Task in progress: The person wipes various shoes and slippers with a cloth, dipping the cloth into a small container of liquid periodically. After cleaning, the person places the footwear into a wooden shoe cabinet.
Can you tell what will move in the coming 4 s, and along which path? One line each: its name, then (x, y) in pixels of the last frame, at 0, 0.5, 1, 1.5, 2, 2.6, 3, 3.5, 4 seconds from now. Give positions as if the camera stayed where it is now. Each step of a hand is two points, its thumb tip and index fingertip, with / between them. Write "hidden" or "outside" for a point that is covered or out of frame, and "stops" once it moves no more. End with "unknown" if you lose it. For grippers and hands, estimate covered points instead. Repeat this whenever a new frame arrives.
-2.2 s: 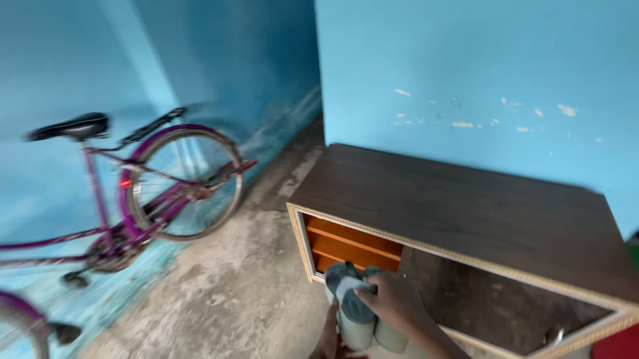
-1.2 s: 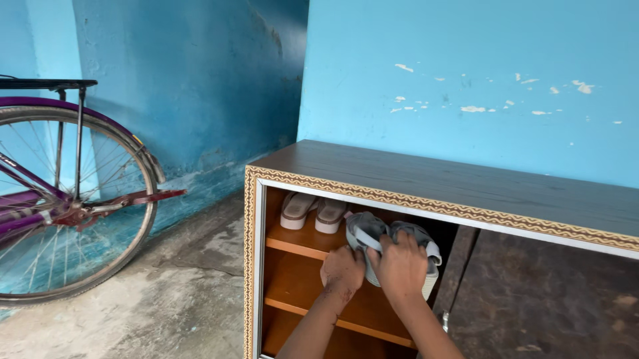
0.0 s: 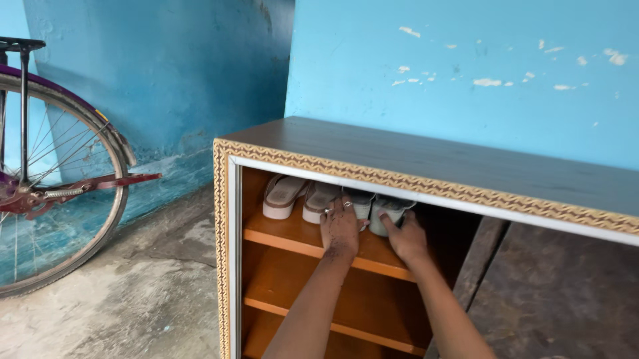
left hand: (367, 219)/(343, 192) (375, 228)/(355, 209) outside unknown
right hand: (381, 208)/(407, 205) (385, 236)/(408, 221) outside unknown

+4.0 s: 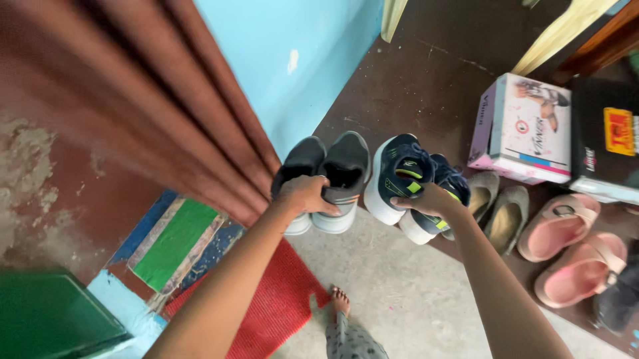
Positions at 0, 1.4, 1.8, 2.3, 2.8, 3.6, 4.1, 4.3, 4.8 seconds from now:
pair of grey slip-on sneakers with orange accents: (323, 182) hidden hidden outside outside outside outside outside outside
pair of navy sneakers with neon green accents: (416, 189) hidden outside outside outside outside outside outside outside

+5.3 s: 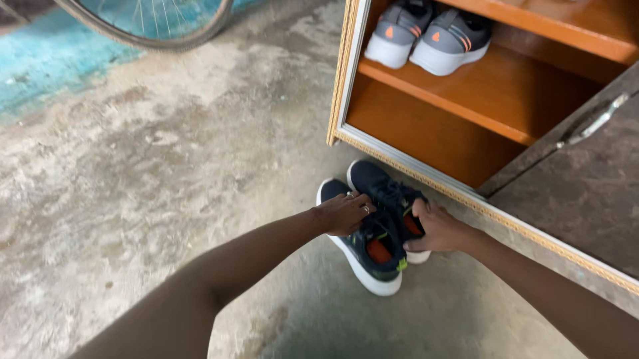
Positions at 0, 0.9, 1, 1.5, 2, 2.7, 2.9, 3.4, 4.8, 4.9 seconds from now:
pair of grey slip-on sneakers with orange accents: (427, 38) (427, 38) (427, 38) (427, 38) (424, 43) (405, 42) (404, 43) (418, 38) (424, 15) (424, 15)
pair of navy sneakers with neon green accents: (374, 223) (570, 219) outside (621, 94) (577, 38) (544, 36) (530, 54) (523, 57) (542, 56) (540, 59)
left hand: (362, 225)/(378, 207) (381, 160)/(367, 142) (399, 134)/(386, 134) (458, 103)/(440, 94) (437, 64)/(451, 27) (439, 61)/(451, 27) (437, 67)/(450, 28) (436, 72)/(416, 2) (501, 92)/(526, 35) (506, 94)/(529, 36)
right hand: (408, 242)/(417, 211) (439, 203)/(466, 178) (461, 186)/(488, 153) (458, 126)/(498, 135) (438, 105)/(476, 121) (453, 100)/(491, 103) (462, 94)/(499, 94) (486, 72)/(523, 53) (518, 92)/(596, 88) (516, 92)/(596, 88)

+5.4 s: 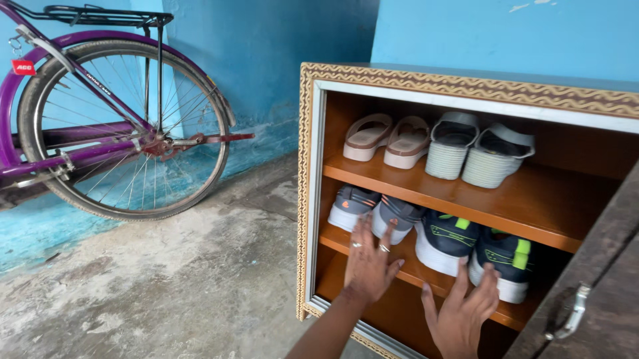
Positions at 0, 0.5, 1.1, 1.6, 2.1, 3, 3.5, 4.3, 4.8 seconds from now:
left hand: (407, 261)/(393, 214) (400, 214)/(373, 182) (442, 186)/(415, 119) unknown
right hand: (426, 284)/(474, 259) (415, 250)/(472, 225) (531, 204)/(638, 136) unknown

